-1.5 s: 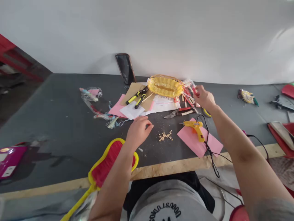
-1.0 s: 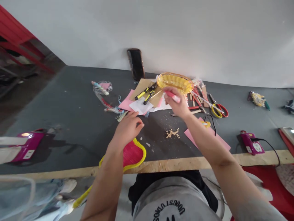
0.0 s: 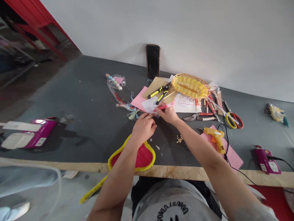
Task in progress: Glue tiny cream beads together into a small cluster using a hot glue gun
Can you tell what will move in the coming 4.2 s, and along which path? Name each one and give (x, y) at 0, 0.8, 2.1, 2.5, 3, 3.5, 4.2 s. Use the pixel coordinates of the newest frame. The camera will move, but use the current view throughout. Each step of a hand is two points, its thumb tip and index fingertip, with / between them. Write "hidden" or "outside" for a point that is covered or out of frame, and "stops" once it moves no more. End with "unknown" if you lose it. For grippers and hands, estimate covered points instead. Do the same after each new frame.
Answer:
right hand: (156, 109)/(157, 110) (157, 109)/(158, 110) (161, 103)/(162, 107) (157, 111)/(159, 112) (156, 111)/(159, 112) (157, 113)/(159, 114) (157, 110)/(160, 111)

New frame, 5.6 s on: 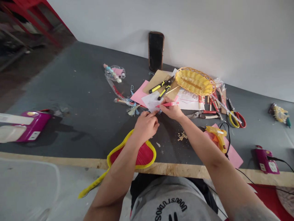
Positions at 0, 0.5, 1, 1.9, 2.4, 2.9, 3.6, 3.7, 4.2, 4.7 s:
red pen: (168, 104) (169, 105) (167, 105) (167, 107) (178, 96) (170, 109) stops
right hand: (160, 106)/(163, 107) (161, 106)/(164, 107) (159, 106)/(162, 108) (159, 109)/(161, 109) (176, 89)/(177, 97) (162, 107)/(163, 109) (162, 108)/(163, 110) (161, 109)/(163, 110) (159, 107)/(161, 109) (160, 107)/(161, 108)

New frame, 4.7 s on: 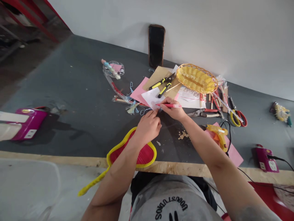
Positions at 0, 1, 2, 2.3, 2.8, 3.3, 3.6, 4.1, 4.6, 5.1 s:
red pen: (170, 106) (217, 114) (222, 102) stops
yellow hot glue gun: (219, 133) (219, 133) (219, 133) (219, 133) (219, 133) (219, 133) (219, 133) (219, 133) (216, 131) (236, 138)
small cream bead cluster: hidden hidden (202, 153) (198, 155) (196, 151) (198, 154) (192, 154) (182, 151) (178, 140) (174, 138)
left hand: (159, 124)/(159, 126) (162, 130)/(161, 135) (206, 155)/(197, 155) (201, 156)/(195, 155) (200, 154)/(191, 154) (200, 152)/(192, 155) (194, 154)/(190, 154) (183, 154)/(182, 151) (180, 143)/(178, 141) (174, 137)/(174, 137)
right hand: (160, 105)/(162, 106) (208, 113)/(206, 104) (204, 157)/(199, 151) (200, 156)/(196, 153) (196, 154)/(193, 147) (200, 158)/(197, 154) (197, 156)/(191, 151) (226, 142)/(226, 140) (219, 142)/(222, 138) (230, 147)/(230, 140)

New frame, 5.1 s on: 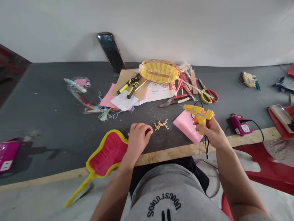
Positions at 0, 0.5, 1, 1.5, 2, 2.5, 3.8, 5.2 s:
yellow hot glue gun: (200, 114) (184, 121) (183, 122) (181, 128) (179, 129) (180, 129) (181, 130) (196, 112)
left hand: (150, 131)/(151, 131) (153, 125)/(156, 126) (154, 123)/(155, 125) (157, 127)/(155, 124) (157, 128)/(156, 126) (157, 129)/(156, 127) (157, 129)/(157, 128) (150, 125)/(149, 125)
right hand: (196, 124)/(198, 118) (184, 128)/(181, 128) (185, 127)/(181, 127) (184, 135)/(179, 131) (182, 137)/(178, 134) (183, 136)/(178, 137) (182, 137)/(178, 140) (197, 115)/(195, 117)

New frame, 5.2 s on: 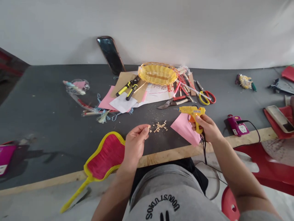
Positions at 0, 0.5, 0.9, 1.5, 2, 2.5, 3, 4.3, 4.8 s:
small cream bead cluster: (151, 131) (151, 131) (151, 131) (155, 132) (164, 135) (163, 138) (162, 139) (164, 142) (163, 142)
tiny cream bead: (149, 126) (144, 130) (140, 132) (152, 134) (160, 136) (161, 138) (161, 139) (162, 141) (162, 142)
left hand: (149, 127)/(149, 127) (144, 130)/(143, 129) (140, 133)/(139, 131) (151, 135)/(153, 135) (160, 136)/(161, 136) (161, 137)/(162, 139) (161, 137)/(162, 140) (161, 141)/(162, 143) (161, 141)/(161, 144)
right hand: (196, 116)/(193, 119) (198, 113)/(200, 110) (151, 134)/(149, 131) (156, 135)/(157, 133) (163, 137)/(164, 136) (163, 141)/(163, 138) (162, 141)/(162, 140) (163, 144)/(162, 141) (163, 145)/(161, 142)

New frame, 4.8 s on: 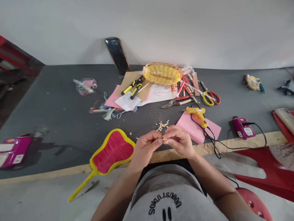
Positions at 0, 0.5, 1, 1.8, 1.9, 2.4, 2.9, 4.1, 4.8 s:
small cream bead cluster: (165, 140) (164, 139) (164, 140) (164, 141) (164, 140) (162, 137) (163, 138) (152, 131) hidden
left hand: (163, 139)/(163, 143) (162, 137)/(164, 139) (162, 140)/(163, 141) (163, 140)/(163, 141) (163, 139)/(164, 142) (163, 138)/(163, 139) (163, 139)/(163, 141) (152, 132)/(153, 133) (151, 130)/(152, 131)
right hand: (164, 143)/(163, 140) (163, 143)/(162, 137) (163, 141)/(162, 140) (162, 143)/(160, 139) (162, 143)/(160, 139) (163, 142)/(162, 134) (163, 140)/(160, 138) (190, 124)/(190, 132) (198, 118)/(203, 122)

